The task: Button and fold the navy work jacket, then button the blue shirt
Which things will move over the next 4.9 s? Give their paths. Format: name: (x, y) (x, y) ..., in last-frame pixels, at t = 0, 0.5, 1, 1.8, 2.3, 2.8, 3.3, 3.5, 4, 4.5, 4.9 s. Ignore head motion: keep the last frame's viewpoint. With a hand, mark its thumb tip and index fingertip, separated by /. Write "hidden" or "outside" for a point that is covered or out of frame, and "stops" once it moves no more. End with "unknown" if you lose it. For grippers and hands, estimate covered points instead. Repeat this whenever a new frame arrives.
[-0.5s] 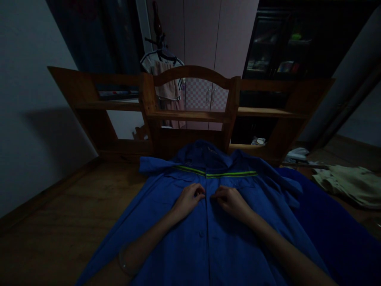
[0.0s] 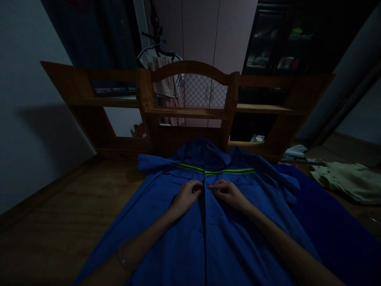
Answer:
left hand: (200, 191)/(205, 188) (203, 190)/(204, 182) (206, 189)/(207, 183) (207, 189)/(204, 184) (207, 190)/(205, 184) (208, 190)/(205, 183) (208, 193)/(208, 184) (207, 193)/(207, 184) (208, 194)/(206, 184) (208, 195)/(207, 186) (207, 191)/(205, 185)
right hand: (213, 193)/(208, 187) (212, 188)/(209, 187) (211, 190)/(211, 189) (211, 192)/(210, 191) (211, 191)/(211, 192) stops

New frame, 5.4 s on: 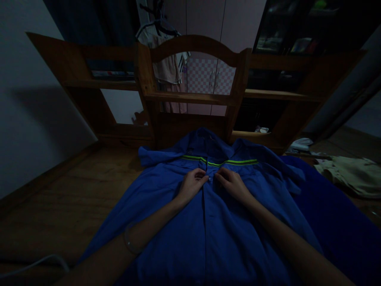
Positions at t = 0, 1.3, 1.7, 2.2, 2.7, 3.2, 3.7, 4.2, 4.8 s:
blue work jacket with neon stripe: (207, 203) (208, 203) (208, 204) (208, 204) (207, 206) (207, 207) (211, 206) (211, 212) (216, 210)
left hand: (210, 178)/(208, 175) (206, 176)/(206, 173) (212, 179)/(208, 175) (210, 186)/(210, 176) (207, 184)/(208, 177) (207, 184)/(208, 177) (209, 198)/(204, 206) (200, 219)/(206, 219) (212, 215)/(219, 214)
right hand: (217, 175)/(217, 178) (226, 175)/(224, 168) (225, 173)/(222, 169) (215, 182)/(211, 183) (220, 227)/(212, 227) (216, 232)/(207, 221) (220, 226)/(214, 218) (220, 229)/(214, 221) (228, 224)/(223, 216)

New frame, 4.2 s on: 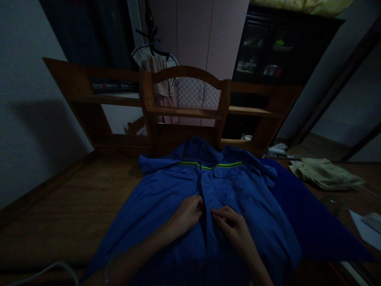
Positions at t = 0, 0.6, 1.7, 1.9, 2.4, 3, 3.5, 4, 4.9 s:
left hand: (199, 212)/(204, 212) (209, 207)/(214, 205) (211, 209)/(216, 208) (212, 207)/(216, 207) (214, 206)/(211, 204) (213, 206)/(206, 205) (214, 206)/(208, 203) stops
right hand: (215, 215)/(210, 211) (221, 210)/(217, 206) (220, 209)/(219, 211) (219, 210)/(219, 211) (216, 211)/(217, 213) (215, 211)/(216, 212) (215, 212)/(215, 208) (215, 213)/(215, 211) (214, 213)/(214, 214)

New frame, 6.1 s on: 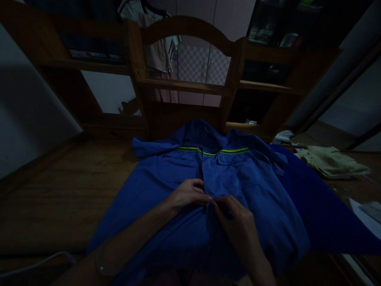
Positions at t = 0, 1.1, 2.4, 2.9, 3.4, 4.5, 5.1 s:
left hand: (214, 200)/(210, 190) (216, 198)/(212, 189) (214, 206)/(214, 212) (213, 208)/(215, 209) (213, 205)/(214, 209) (215, 204)/(215, 203) (214, 203)/(215, 205)

